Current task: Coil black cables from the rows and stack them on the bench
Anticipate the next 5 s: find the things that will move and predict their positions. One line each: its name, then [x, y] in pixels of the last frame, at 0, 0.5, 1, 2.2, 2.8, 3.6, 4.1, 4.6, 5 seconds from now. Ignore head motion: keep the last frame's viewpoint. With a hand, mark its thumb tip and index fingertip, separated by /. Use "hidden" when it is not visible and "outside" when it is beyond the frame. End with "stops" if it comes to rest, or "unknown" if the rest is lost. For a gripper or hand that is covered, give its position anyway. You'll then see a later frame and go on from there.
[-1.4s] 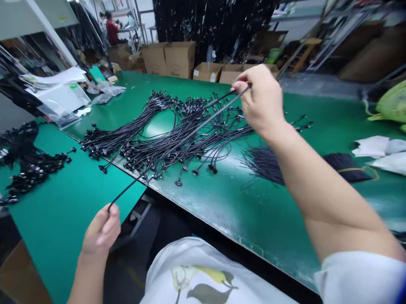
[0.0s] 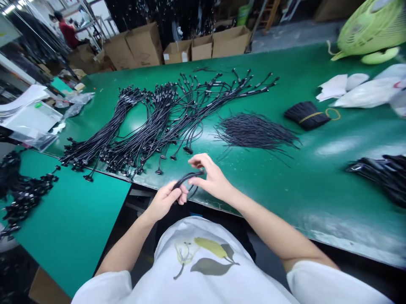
black cable with connectors: [188, 182] [188, 183] [206, 195] [217, 181] [221, 176] [218, 186] [221, 182] [214, 177] [211, 185]
black twist tie: hidden hidden hidden hidden hidden hidden [278, 146] [248, 154] [225, 161]
left hand: [180, 188]/[185, 191] [183, 188]/[188, 186] [203, 194]/[212, 207] [215, 183]/[212, 192] [223, 179]/[220, 188] [218, 191]/[216, 199] [221, 182]/[225, 186] [212, 181]/[218, 177] [210, 185]/[214, 177]
right hand: [186, 178]/[189, 173] [192, 171]/[194, 177] [218, 155]/[201, 169] [252, 153]/[247, 155] [315, 133]/[309, 134] [281, 134]/[280, 131] [295, 146]/[288, 150] [215, 187]/[207, 185] [212, 192]/[209, 194]

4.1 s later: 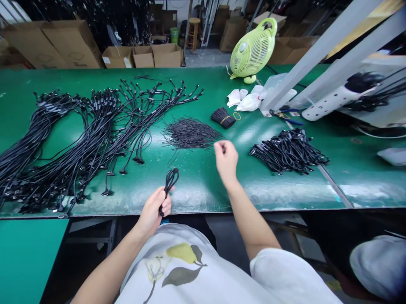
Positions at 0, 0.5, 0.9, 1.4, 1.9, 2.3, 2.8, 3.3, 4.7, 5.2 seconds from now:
black cable with connectors: [169, 187] [164, 184] [162, 193] [146, 176] [152, 184] [138, 197] [154, 186] [175, 184] hidden hidden
black twist tie: [208, 145] [189, 156] [171, 166] [146, 179] [142, 187] [139, 195] [154, 189] hidden hidden hidden
left hand: [168, 189]/[174, 190] [162, 189]/[168, 182] [161, 193]/[166, 182] [146, 181]/[153, 176] [156, 198]/[162, 206] [123, 179]/[153, 186] [154, 193]/[161, 183] [179, 192]/[178, 182] [93, 197]/[105, 188] [84, 176]/[91, 178]
right hand: [217, 144]/[214, 147] [165, 194]/[159, 194] [163, 200]/[162, 202] [149, 179]/[151, 184] [156, 183]/[158, 188] [147, 200]/[147, 202] [155, 186]/[159, 194] [176, 185]/[174, 178] [123, 150]/[116, 143] unknown

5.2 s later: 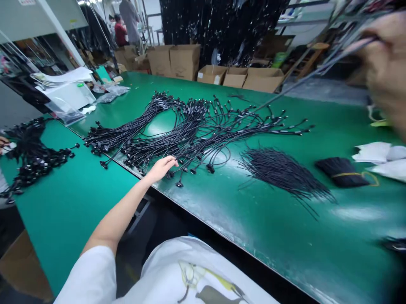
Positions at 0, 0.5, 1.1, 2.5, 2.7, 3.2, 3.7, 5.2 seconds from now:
black cable with connectors: hidden hidden [231, 204] [215, 199] [224, 207] [229, 204] [234, 228] [229, 243]
left hand: [175, 160]/[176, 164] [180, 157]/[177, 161] [206, 209]/[210, 213] [212, 193]/[214, 197] [226, 216]/[221, 221] [220, 203]/[218, 210] [228, 228]/[233, 250] [230, 241]/[220, 246]

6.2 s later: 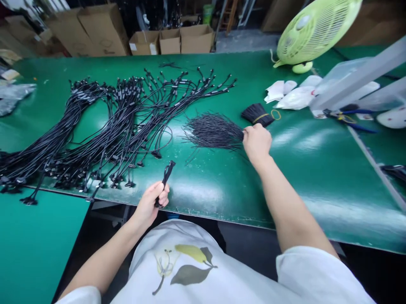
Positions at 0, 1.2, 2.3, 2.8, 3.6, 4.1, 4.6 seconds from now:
black cable with connectors: [164, 182] [168, 202] [149, 203] [161, 189] [169, 199] [155, 183] [163, 196]
black twist tie: [240, 132] hidden [150, 204] [160, 193] [168, 200] [155, 184] [162, 196]
left hand: [166, 184]/[167, 192] [168, 205]/[167, 204] [142, 183]/[158, 196] [160, 197]/[165, 186] [168, 199]/[176, 199] [152, 180]/[158, 188] [161, 194]/[163, 197]
right hand: [244, 133]/[243, 134] [168, 210]/[171, 207] [158, 203]/[161, 205] [162, 192]/[166, 201] [175, 184]/[169, 181] [156, 212]/[157, 183] [178, 185]/[174, 173]

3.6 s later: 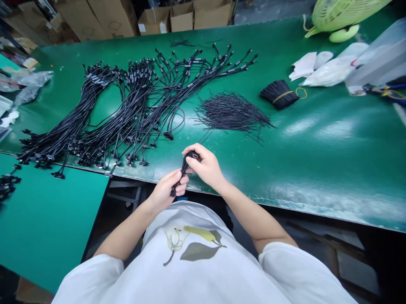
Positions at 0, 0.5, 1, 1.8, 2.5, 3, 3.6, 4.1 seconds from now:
black cable with connectors: [184, 171] [170, 157] [178, 168] [181, 200] [187, 217] [186, 223] [182, 218] [186, 217]
black twist tie: [183, 172] [170, 157] [177, 169] [181, 201] [187, 218] [186, 224] hidden hidden
left hand: [183, 171]/[190, 172] [167, 155]/[174, 161] [177, 165]/[178, 170] [155, 179]/[161, 204] [177, 202]/[175, 225] [171, 213]/[167, 225] [179, 225]/[176, 222] [178, 214]/[180, 221]
right hand: [190, 158]/[184, 155] [172, 183]/[173, 155] [193, 158]/[188, 149] [202, 193]/[191, 192] [206, 217]/[200, 222] [209, 224]/[202, 226] [191, 233]/[190, 220] [191, 222]/[188, 210]

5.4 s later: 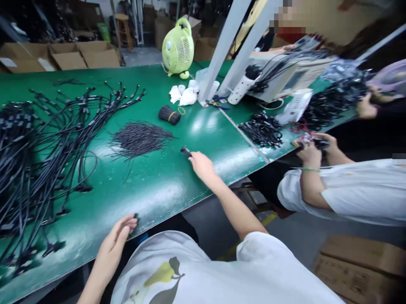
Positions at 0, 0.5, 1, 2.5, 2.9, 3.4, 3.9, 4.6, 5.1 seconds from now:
black cable with connectors: hidden hidden hidden [94, 217] [59, 221] [32, 226] [75, 236] [86, 248] [102, 258]
left hand: [130, 225]/[134, 216] [27, 245]/[28, 231] outside outside outside/[21, 251] outside [54, 253]/[73, 250] [112, 241]/[120, 237] [98, 264]/[126, 259]

